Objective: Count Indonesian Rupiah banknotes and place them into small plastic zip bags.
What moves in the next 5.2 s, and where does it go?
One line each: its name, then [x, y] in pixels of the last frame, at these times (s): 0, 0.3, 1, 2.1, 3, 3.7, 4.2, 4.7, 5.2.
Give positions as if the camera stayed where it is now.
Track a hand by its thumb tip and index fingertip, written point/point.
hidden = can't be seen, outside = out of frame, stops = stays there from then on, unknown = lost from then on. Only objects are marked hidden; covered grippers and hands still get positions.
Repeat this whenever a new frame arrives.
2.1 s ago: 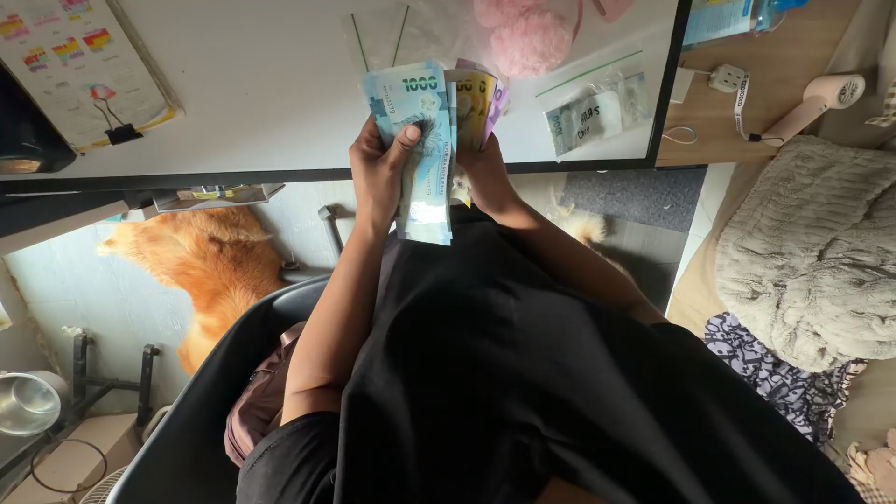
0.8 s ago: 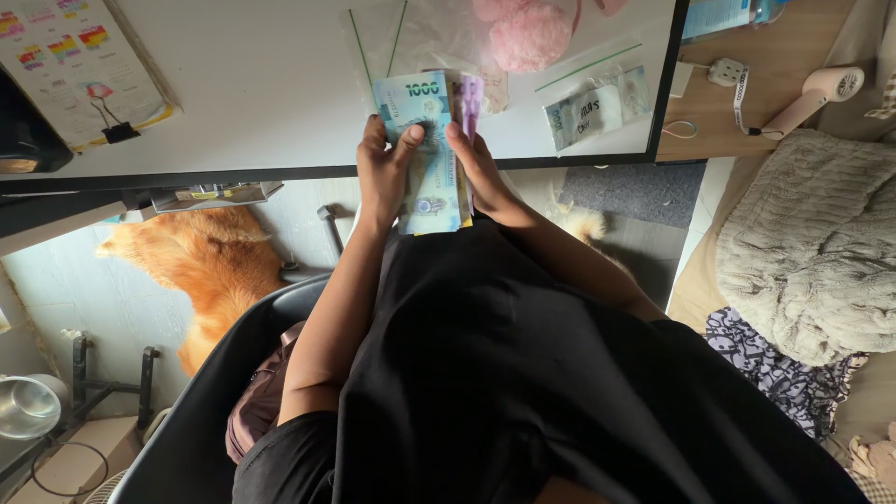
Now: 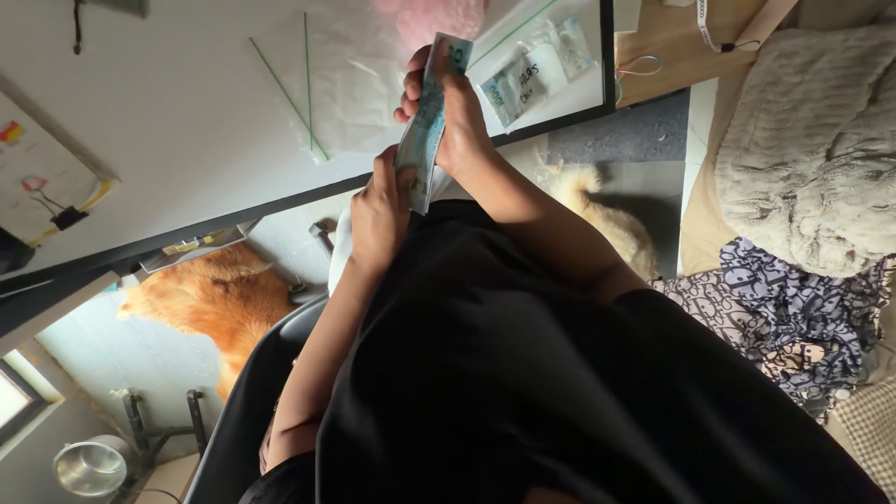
stack of banknotes: [428, 120] [430, 115] [522, 163] [446, 147] [490, 62] [508, 118] [503, 126] [514, 85] [508, 93]
zip bag with black handwritten label: [532, 70] [532, 70] [532, 70] [505, 105] [517, 134] [532, 128] [510, 122] [517, 80] [512, 83]
left hand: [407, 169]/[392, 147] [396, 152]/[394, 143] [504, 156]/[521, 127] [436, 184]/[443, 140] [476, 117]/[494, 67] [491, 163]/[516, 123] [488, 145]/[502, 117] [533, 125]/[519, 58] [522, 115]/[507, 66]
right hand: [447, 42]/[418, 68] [477, 55]/[421, 68] [501, 163]/[499, 176] [498, 81]/[494, 53] [516, 121]/[520, 123] [540, 110]/[540, 100] [510, 88]/[511, 86] [550, 66]/[531, 61] [539, 62]/[534, 35]

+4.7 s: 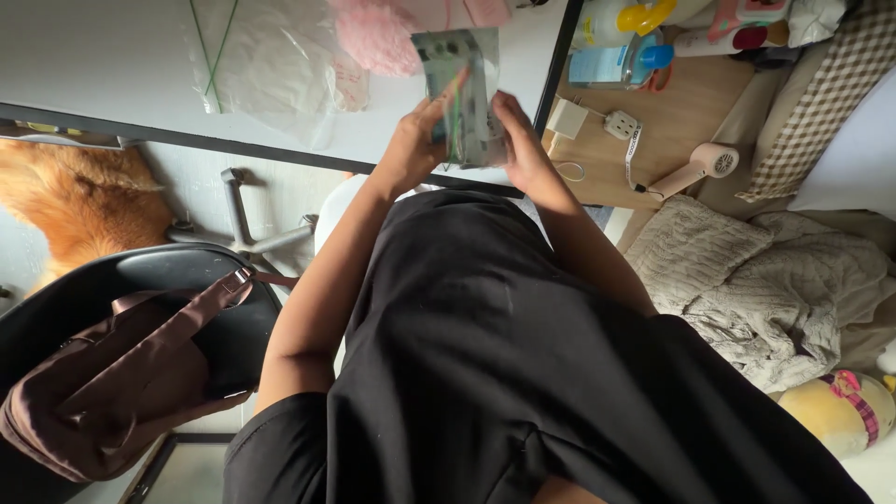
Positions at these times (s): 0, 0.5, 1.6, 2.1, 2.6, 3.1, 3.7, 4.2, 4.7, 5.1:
stack of banknotes: [455, 95] [446, 98] [474, 103] [500, 79] [473, 110] [456, 144] [448, 150] [447, 150] [425, 144] [458, 148]
zip bag with black handwritten label: [466, 98] [455, 92] [464, 105] [487, 80] [471, 100] [450, 143] [439, 150] [437, 152] [416, 142] [455, 132]
left hand: [461, 144]/[466, 71] [448, 123]/[447, 67] [440, 127]/[431, 71] [457, 153]/[449, 110] [401, 105]/[399, 106] [445, 139]/[433, 122] [425, 144]/[416, 136] [422, 143]/[416, 136] [393, 130]/[390, 125] [408, 82]/[402, 84]
right hand: [501, 103]/[490, 93] [486, 87]/[492, 61] [478, 89]/[485, 63] [506, 64]/[514, 34] [531, 107]/[515, 71] [455, 133]/[457, 121] [456, 124]/[455, 128] [431, 151]/[438, 136] [445, 136]/[446, 126] [492, 104]/[489, 108]

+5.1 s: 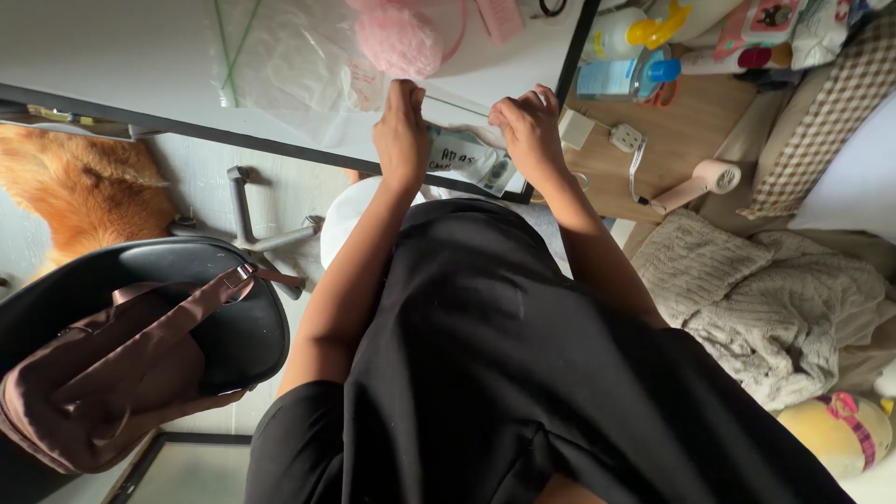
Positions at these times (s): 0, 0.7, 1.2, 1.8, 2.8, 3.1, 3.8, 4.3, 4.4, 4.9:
stack of banknotes: [465, 158] hidden hidden [460, 135] [444, 111] [444, 106] [499, 170] [566, 270] [573, 279] [556, 263]
zip bag with black handwritten label: [462, 144] [468, 126] [464, 128] [470, 110] [444, 111] [446, 114] [505, 178] [566, 271] [574, 280] [558, 271]
left hand: [419, 92]/[413, 93] [463, 107]/[472, 66] [466, 105]/[463, 61] [469, 151]/[473, 94] [419, 96]/[416, 76] [427, 122]/[428, 88] [448, 181]/[452, 180] [528, 285]/[564, 278] [528, 291]/[564, 279] [559, 269]/[549, 264]
right hand: [500, 116]/[497, 119] [467, 109]/[477, 68] [468, 115]/[478, 72] [464, 144]/[473, 94] [452, 112]/[482, 67] [450, 111]/[475, 76] [572, 232]/[535, 186] [579, 260]/[574, 248] [586, 268]/[580, 260] [590, 269]/[576, 246]

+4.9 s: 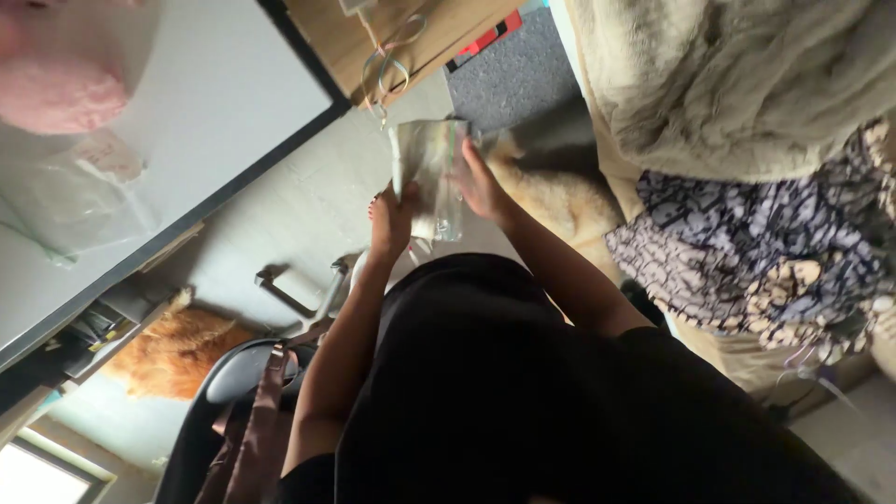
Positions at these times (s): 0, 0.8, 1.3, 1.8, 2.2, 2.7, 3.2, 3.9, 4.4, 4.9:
stack of banknotes: [420, 175] [393, 220] [404, 220] [414, 185] [453, 159] [448, 147] [450, 148] [451, 135] [438, 145] [414, 124]
zip bag with black handwritten label: [430, 179] [399, 218] [410, 218] [419, 183] [458, 157] [452, 146] [454, 146] [455, 133] [441, 143] [408, 126]
wooden drawer: [445, 53] [445, 60] [437, 62] [415, 46] stops
left hand: [413, 183]/[412, 184] [390, 230]/[382, 226] [401, 230]/[391, 225] [406, 197]/[402, 188] [443, 172]/[436, 172] [441, 167]/[433, 171] [438, 167]/[430, 156] [439, 161]/[433, 162] [430, 152]/[417, 146] [437, 162]/[421, 138]
right hand: [461, 147]/[439, 136] [454, 108]/[457, 99] [462, 120]/[468, 114] [467, 145]/[466, 120] [461, 167]/[461, 158] [457, 168]/[459, 150] [462, 163]/[465, 149] [461, 157]/[460, 135] [456, 151]/[453, 153] [427, 129]/[425, 132]

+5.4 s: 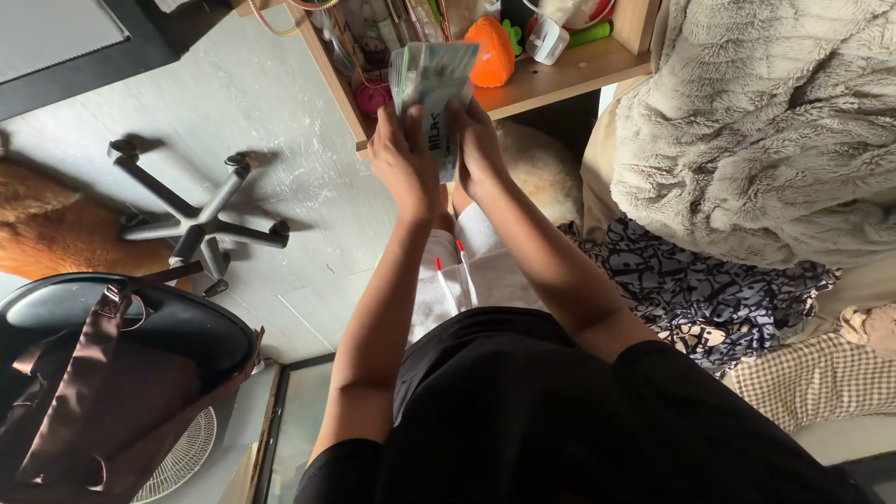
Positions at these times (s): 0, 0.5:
left hand: [410, 106]/[404, 116] [422, 109]/[432, 118]

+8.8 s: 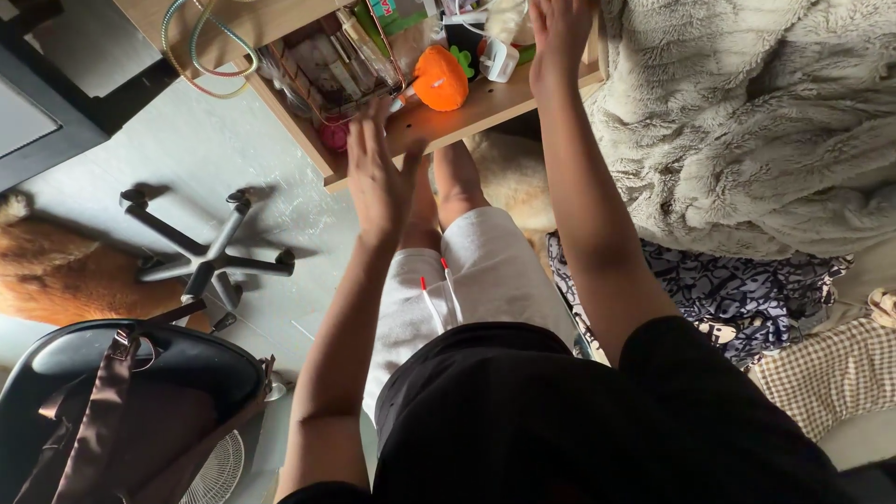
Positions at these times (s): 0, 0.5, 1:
left hand: [423, 137]/[381, 94] [427, 158]/[392, 124] [428, 162]/[393, 127]

